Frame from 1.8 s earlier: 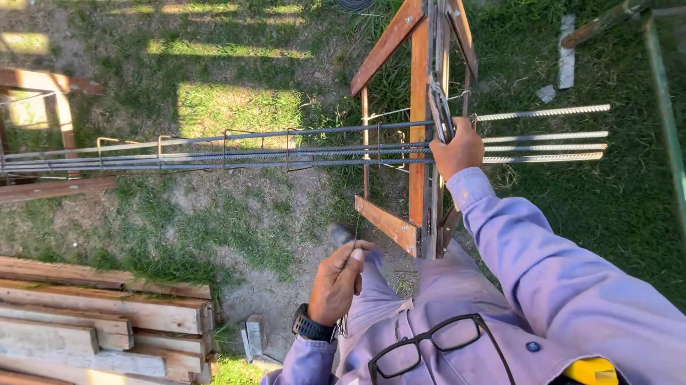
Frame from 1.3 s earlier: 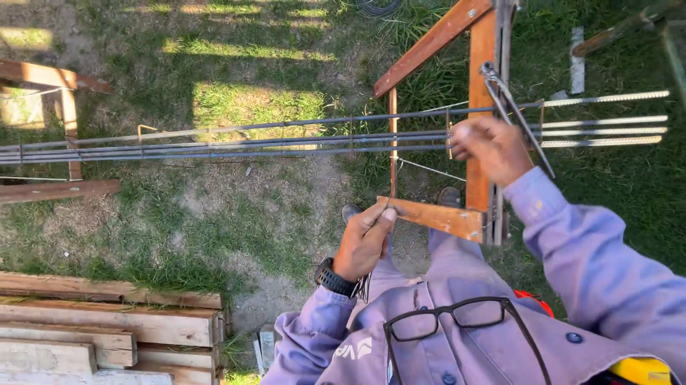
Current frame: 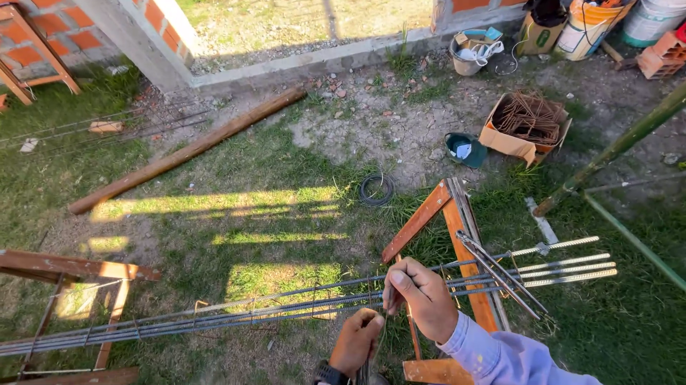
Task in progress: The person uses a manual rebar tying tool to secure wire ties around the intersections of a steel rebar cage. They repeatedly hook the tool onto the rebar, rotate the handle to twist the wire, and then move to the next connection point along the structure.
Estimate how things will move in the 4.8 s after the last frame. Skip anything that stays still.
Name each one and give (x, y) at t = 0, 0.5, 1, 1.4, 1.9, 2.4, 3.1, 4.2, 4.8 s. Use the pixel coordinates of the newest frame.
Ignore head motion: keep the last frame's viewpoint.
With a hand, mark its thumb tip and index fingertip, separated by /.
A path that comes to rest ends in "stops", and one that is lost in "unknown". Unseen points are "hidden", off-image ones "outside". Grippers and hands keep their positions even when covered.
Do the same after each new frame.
bundle of tie wire: (374, 342) (421, 320) (386, 341) (361, 340) (347, 332) (356, 324) (361, 322) (370, 304) (385, 287)
rectangular steel stirrup: (373, 297) (373, 297) (373, 297) (373, 297) (376, 295) (375, 291) (382, 293) (383, 289) (384, 283)
left hand: (382, 314)/(385, 321) (395, 355)/(410, 372) (369, 384)/outside (360, 353)/(366, 354) (349, 332)/(353, 332) (360, 323)/(363, 323) (364, 322)/(368, 321) (372, 307)/(369, 297) (383, 287)/(386, 296)
right hand: (395, 270)/(390, 288) (472, 245)/(468, 253) (411, 267)/(410, 277) (376, 294)/(378, 300) (371, 297)/(374, 278) (371, 308)/(375, 278) (379, 305)/(383, 278) (381, 303)/(381, 278) (384, 307)/(387, 284)

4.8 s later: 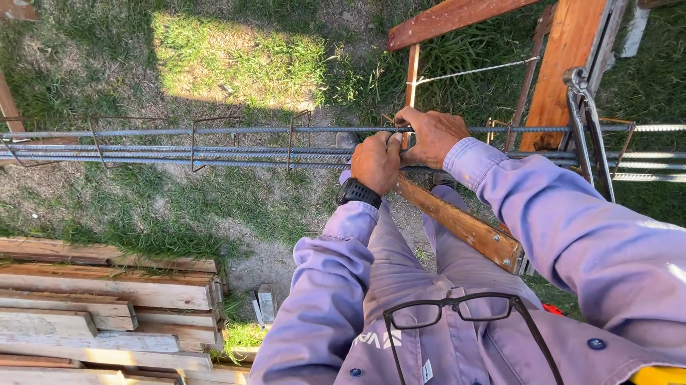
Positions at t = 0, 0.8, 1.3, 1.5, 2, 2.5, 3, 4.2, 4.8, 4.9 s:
rectangular steel stirrup: (399, 124) (383, 135) stops
right hand: (392, 166)/(402, 124) (398, 113)/(401, 120) (397, 109)/(397, 117) (396, 104)/(394, 107) (401, 125)/(397, 120) (407, 138)/(402, 122) (406, 136)/(401, 125) (402, 129)/(406, 125) (401, 128)/(402, 121) (401, 128)/(403, 120)

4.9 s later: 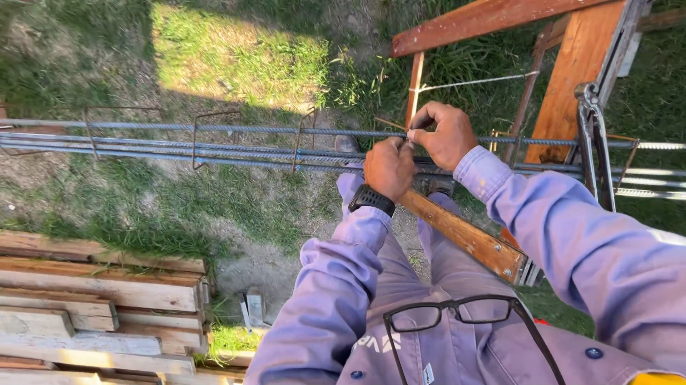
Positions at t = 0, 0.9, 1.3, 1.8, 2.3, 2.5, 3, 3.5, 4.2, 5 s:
steel tying pliers: (595, 144) (595, 144) (595, 144) (591, 137) outside outside (495, 60) (470, 74) (452, 80) hidden
bundle of tie wire: (407, 137) (453, 59) (531, 60) (536, 11) (563, 14) (562, 5) (524, 49) (518, 57) (509, 61) hidden
left hand: (406, 143)/(408, 150) (437, 85)/(442, 93) (459, 109)/(462, 122) (510, 101)/(490, 76) (518, 102)/(497, 86) (521, 101)/(498, 84) (519, 106)/(500, 82) (522, 105)/(500, 87) (525, 104)/(503, 64) (534, 106)/(512, 85)
right hand: (409, 133)/(411, 126) (415, 141)/(416, 136) (416, 143)/(422, 131) (581, 197)/(608, 175) outside outside/(685, 114) (568, 22)/(559, 18) (522, 26)/(526, 26) (503, 41)/(486, 33) unknown

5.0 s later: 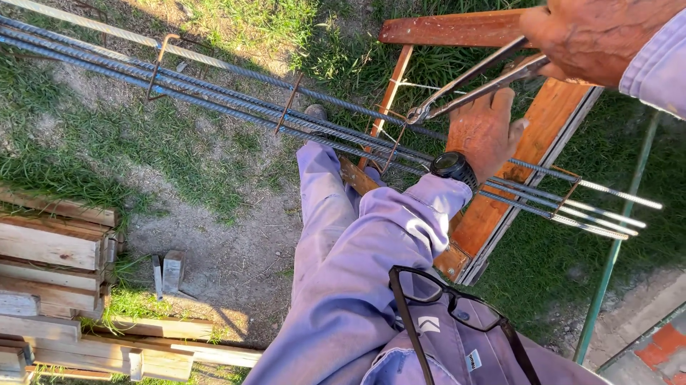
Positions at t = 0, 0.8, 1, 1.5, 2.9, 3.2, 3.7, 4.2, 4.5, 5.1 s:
steel tying pliers: hidden (508, 112) (514, 111) (520, 110) (541, 47) (539, 55) (552, 60) (500, 124) (474, 161) (568, 204)
bundle of tie wire: hidden (548, 127) (549, 125) hidden hidden hidden hidden hidden hidden (391, 308)
left hand: (521, 125)/(507, 101) (532, 133)/(503, 92) (538, 129)/(501, 106) (534, 144)/(522, 108) (565, 86)/(539, 80) (571, 91)/(540, 73) (574, 104)/(555, 89) (520, 141)/(500, 139) (488, 203)/(481, 203) (458, 284)/(447, 288)

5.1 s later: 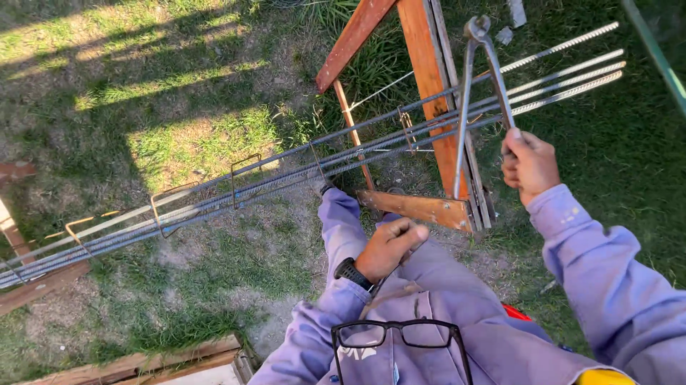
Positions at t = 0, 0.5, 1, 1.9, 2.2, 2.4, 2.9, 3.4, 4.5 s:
steel tying pliers: (482, 102) (544, 75) (501, 126) (451, 113) stops
bundle of tie wire: (377, 284) (362, 280) (309, 281) (346, 257) (351, 252) (338, 244) (225, 249) (229, 223) (212, 219)
left hand: (423, 231)/(422, 241) (386, 278)/(371, 294) (315, 284)/(316, 268) (353, 259)/(362, 245) (354, 266)/(367, 253) (342, 265)/(356, 254) (233, 241)/(233, 239) (236, 212)/(231, 212) (214, 207)/(224, 221)
right hand: (513, 128)/(506, 150) (549, 95)/(550, 117) (489, 122)/(492, 137) (383, 164)/(373, 170) (347, 188)/(349, 190) (333, 186)/(339, 188) (244, 148)/(252, 145) (221, 169)/(226, 168) (232, 173)/(230, 168)

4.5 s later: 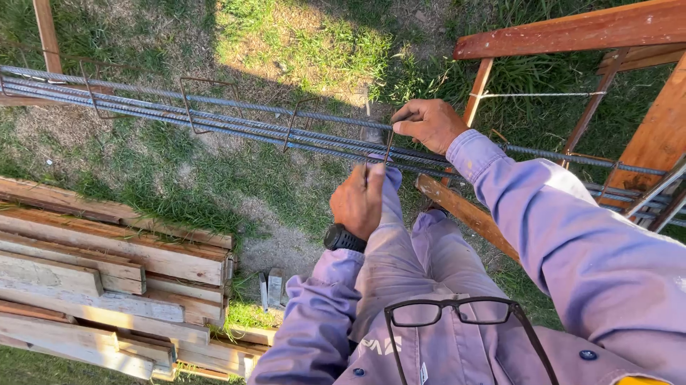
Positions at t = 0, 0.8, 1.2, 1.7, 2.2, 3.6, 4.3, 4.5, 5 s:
bundle of tie wire: (367, 173) (362, 164) (385, 142) (389, 136) (394, 132) stops
rectangular steel stirrup: (389, 144) (389, 148) (392, 134) (393, 129) (398, 127) (397, 120) stops
left hand: (384, 166)/(372, 179) (368, 174)/(366, 152) (386, 155)/(390, 143) (392, 139)/(394, 136) (391, 138)/(395, 134) (393, 138)/(392, 137) (394, 139)/(396, 139) (395, 140)/(397, 140) (398, 138)/(396, 134)
right hand: (398, 128)/(394, 120) (395, 128)/(395, 118) (396, 129)/(398, 117) (394, 128)/(400, 115) (399, 122)/(399, 116) (403, 134)/(403, 130) (408, 141)/(413, 142) (411, 141)/(416, 143) (407, 141)/(421, 123)

